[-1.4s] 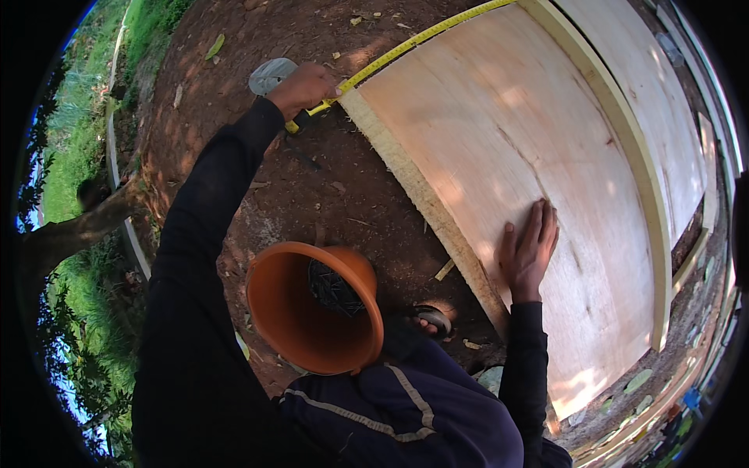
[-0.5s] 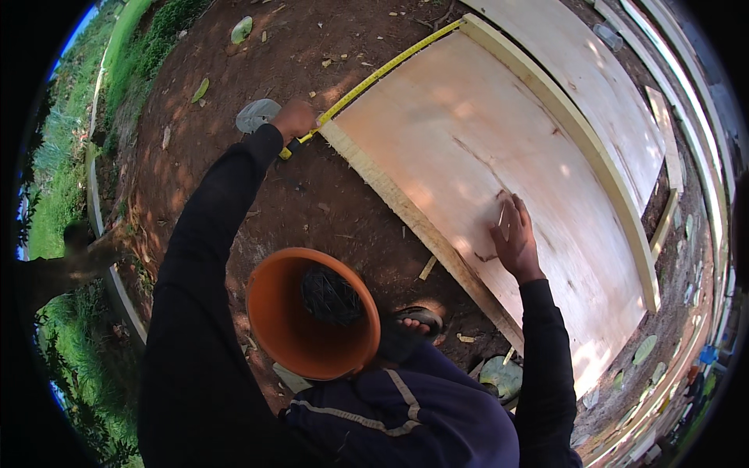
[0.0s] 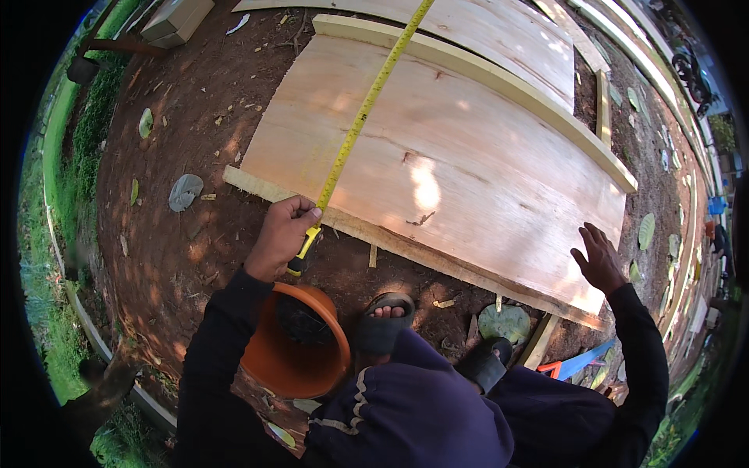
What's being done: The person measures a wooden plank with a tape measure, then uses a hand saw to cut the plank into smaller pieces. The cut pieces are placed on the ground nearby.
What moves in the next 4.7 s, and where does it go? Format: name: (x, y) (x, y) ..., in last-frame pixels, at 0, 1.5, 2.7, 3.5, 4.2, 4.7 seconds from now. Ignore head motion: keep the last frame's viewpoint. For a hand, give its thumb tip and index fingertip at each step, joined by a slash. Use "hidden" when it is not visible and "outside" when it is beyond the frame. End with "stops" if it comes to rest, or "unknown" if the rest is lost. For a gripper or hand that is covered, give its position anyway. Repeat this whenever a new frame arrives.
yellow and black tape measure: (302, 252) (352, 281) (361, 294) (280, 341) (295, 342) (308, 342)
left hand: (318, 211)/(320, 216) (361, 239)/(350, 248) (394, 240)/(351, 229) (294, 330)/(285, 330) (291, 313)/(279, 318) (330, 235)/(341, 215)
right hand: (575, 251)/(583, 229) (555, 284)/(557, 274) (557, 282)/(559, 273) (566, 287)/(573, 275) (550, 323)/(562, 298) (551, 314)/(560, 303)

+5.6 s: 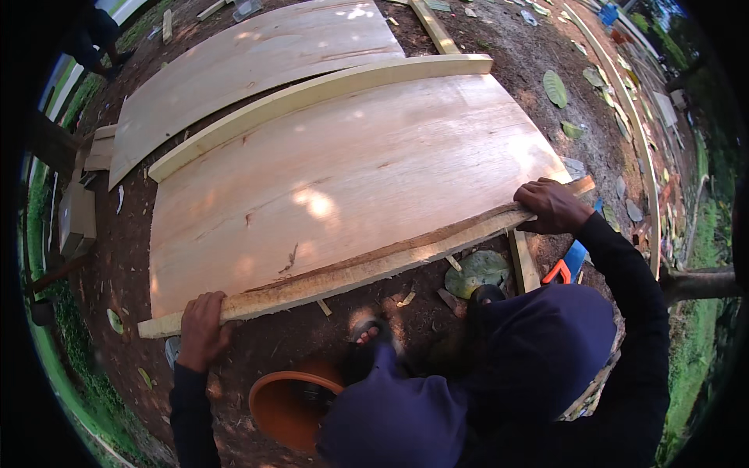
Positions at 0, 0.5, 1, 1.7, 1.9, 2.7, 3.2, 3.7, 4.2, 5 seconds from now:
plywood panel with two edge battens: (345, 187) (322, 174) (276, 170) (200, 147) (238, 180) (295, 181) stops
long pale wooden plank with bark edge: (523, 260) (523, 260) (523, 260) (523, 260) (523, 260) (496, 144) (502, 206) (524, 219) (604, 166) (588, 147)
left hand: (232, 324)/(223, 298) (210, 308)/(196, 274) (131, 229)/(122, 236) (84, 253)/(87, 256) (131, 292)/(127, 293) (186, 300)/(176, 291) (239, 226)/(227, 209) (303, 207)/(296, 188) (471, 161)/(474, 121) (574, 137)/(580, 132)
right hand: (524, 229)/(526, 204) (533, 208)/(544, 175) (565, 191)/(581, 144) (355, 133)/(359, 82) (352, 215)/(361, 165) (514, 273)/(533, 252) (509, 323)/(535, 315) (534, 329)/(560, 325) (647, 298)/(669, 294) (632, 244)/(645, 236)

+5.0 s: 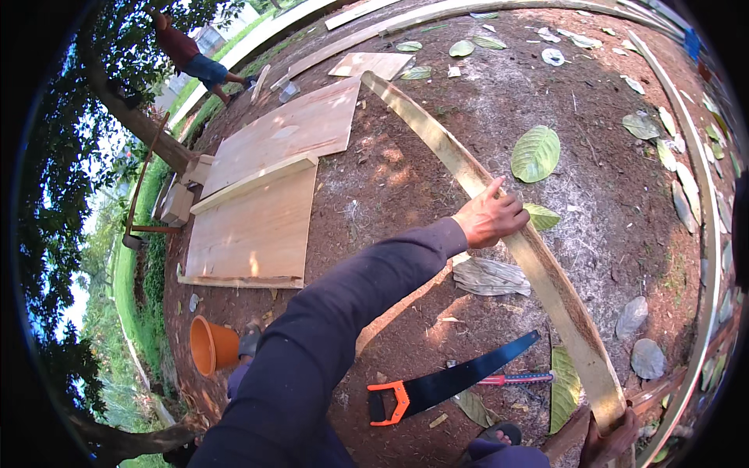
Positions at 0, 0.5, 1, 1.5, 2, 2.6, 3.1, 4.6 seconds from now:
long pale wooden plank with bark edge: (521, 240) (436, 312) (536, 330) (542, 322) (534, 321) (486, 305) (507, 296) (507, 296)
left hand: (503, 224)/(515, 217) (442, 350)/(466, 329) (459, 373)/(469, 342) (458, 360)/(469, 328) (445, 369)/(459, 338) (314, 397)/(307, 394) (219, 370)/(238, 371) (228, 333)/(231, 331)
right hand: (598, 416)/(629, 409) (630, 410)/(659, 381) (646, 353)/(670, 315) (631, 361)/(656, 325) (632, 358)/(658, 331) (542, 393)/(558, 372) (561, 433)/(527, 407) unknown

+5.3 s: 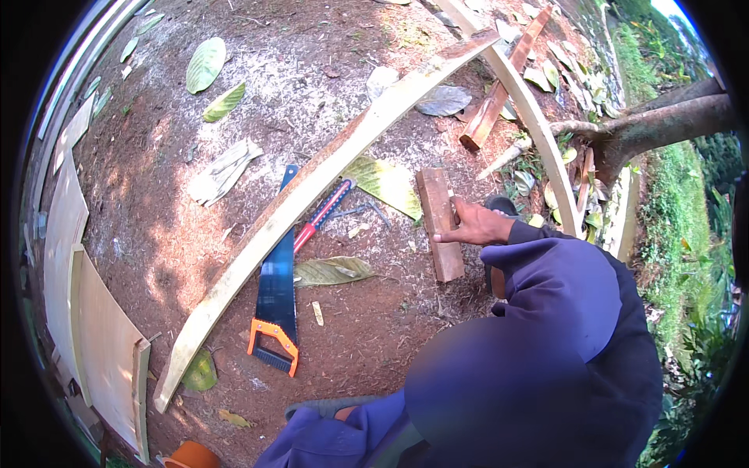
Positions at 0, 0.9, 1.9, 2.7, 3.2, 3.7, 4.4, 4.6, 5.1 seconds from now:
yellow and black tape measure: hidden (251, 272) (399, 169) (364, 136) (351, 140) stops
hand saw with orange handle: (276, 292) (276, 292) (276, 292) (276, 292) (277, 275) (280, 301) (243, 271) (368, 96) (475, 99)
short reddish-brown wood block: (440, 225) (423, 196) (409, 202) stops
left hand: (176, 456)/(172, 455) (288, 277)/(225, 248) (412, 149)/(388, 166) (364, 124)/(346, 138) (264, 275)/(256, 278) (267, 318)/(269, 332) (243, 310)/(269, 302) (332, 118)/(346, 129) (489, 104)/(477, 115)
right hand: (438, 238)/(456, 207) (438, 215)/(420, 183) (487, 61)/(486, 58) (484, 34)/(483, 29) (438, 145)/(419, 141) (453, 214)/(433, 218) (455, 259)/(436, 261) (451, 219)/(429, 197) (491, 173)/(497, 125)

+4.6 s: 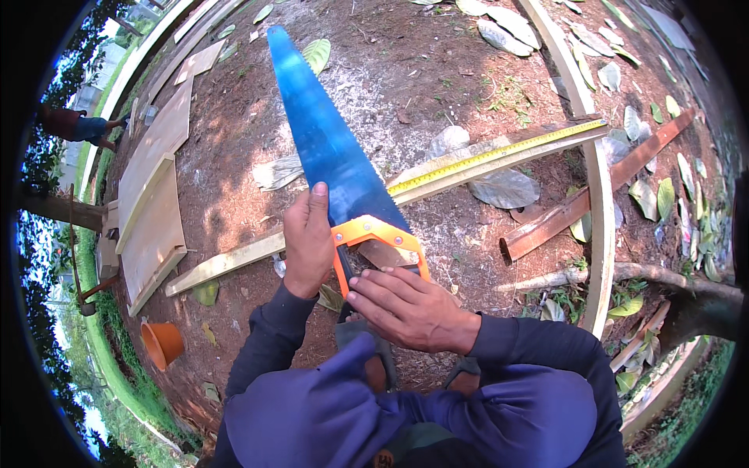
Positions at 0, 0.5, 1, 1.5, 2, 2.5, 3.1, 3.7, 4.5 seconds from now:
yellow and black tape measure: (396, 190) (396, 190) (396, 190) (396, 190) (396, 190) (385, 199) (449, 265) (413, 327) (413, 327)
long pale wooden plank with bark edge: (404, 190) (404, 190) (404, 190) (404, 190) (404, 190) (404, 190) (456, 166) (455, 167) (484, 177)
hand saw with orange handle: (345, 181) (502, 212) (567, 246) (561, 240) (557, 243) (557, 243) (557, 243) (557, 249) (618, 279)
left hand: (319, 188)/(341, 196) (504, 228)/(490, 233) (428, 161)/(424, 153) (438, 169)/(433, 164) (444, 172)/(437, 169) (442, 168)/(434, 167) (435, 168)/(430, 171) (436, 166)/(427, 176) (478, 173)/(462, 181)
right hand: (382, 321)/(358, 294) (483, 298)/(519, 252) (505, 303)/(550, 282) (493, 299)/(532, 274) (465, 290)/(479, 265) (332, 230)/(327, 213) (420, 304)/(415, 292) (495, 302)/(517, 271) (566, 333)/(600, 310)

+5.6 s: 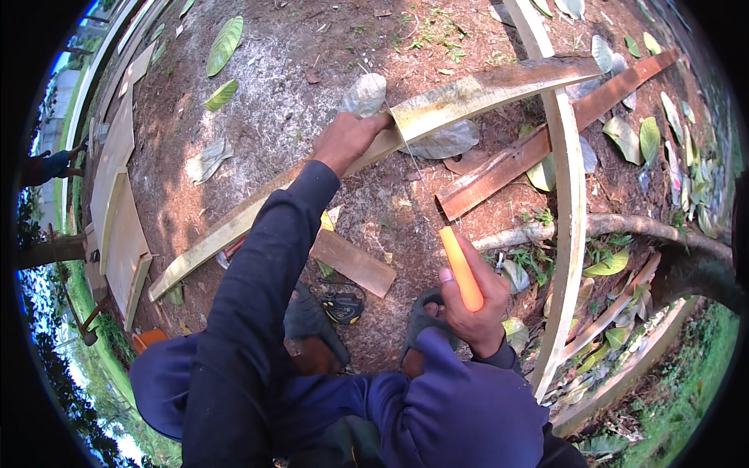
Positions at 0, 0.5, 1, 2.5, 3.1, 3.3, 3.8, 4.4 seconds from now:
hand saw with orange handle: (435, 205) (420, 164) (423, 188) (406, 136) (400, 133) (433, 209) (420, 171) (399, 130)
left hand: (381, 120)/(370, 135) (386, 121)/(373, 138) (378, 120)/(365, 136) (366, 120)/(360, 127) stops
right hand: (443, 273)/(458, 233) (432, 236)/(446, 198) (436, 248)/(450, 213) (428, 205)/(439, 171) (417, 192)/(427, 157) (448, 271)/(461, 234) (430, 232)/(444, 196) (420, 194)/(429, 159)

